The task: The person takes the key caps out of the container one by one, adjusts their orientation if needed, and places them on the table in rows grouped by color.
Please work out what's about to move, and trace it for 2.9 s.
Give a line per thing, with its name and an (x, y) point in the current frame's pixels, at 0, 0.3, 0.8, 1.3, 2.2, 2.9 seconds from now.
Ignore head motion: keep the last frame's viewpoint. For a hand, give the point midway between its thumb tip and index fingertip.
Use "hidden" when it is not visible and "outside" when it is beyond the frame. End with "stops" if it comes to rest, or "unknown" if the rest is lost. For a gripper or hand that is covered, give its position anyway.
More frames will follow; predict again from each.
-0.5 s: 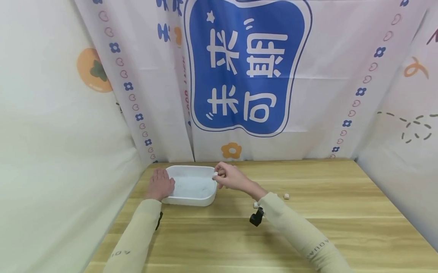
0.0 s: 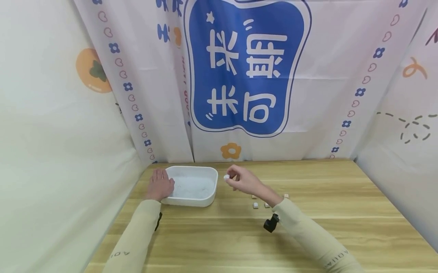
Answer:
white key cap: (227, 177) (235, 178) (248, 182) (265, 188) (282, 198) (287, 204)
right hand: (219, 178) (227, 180) (241, 185) (259, 190) (276, 200) (281, 205)

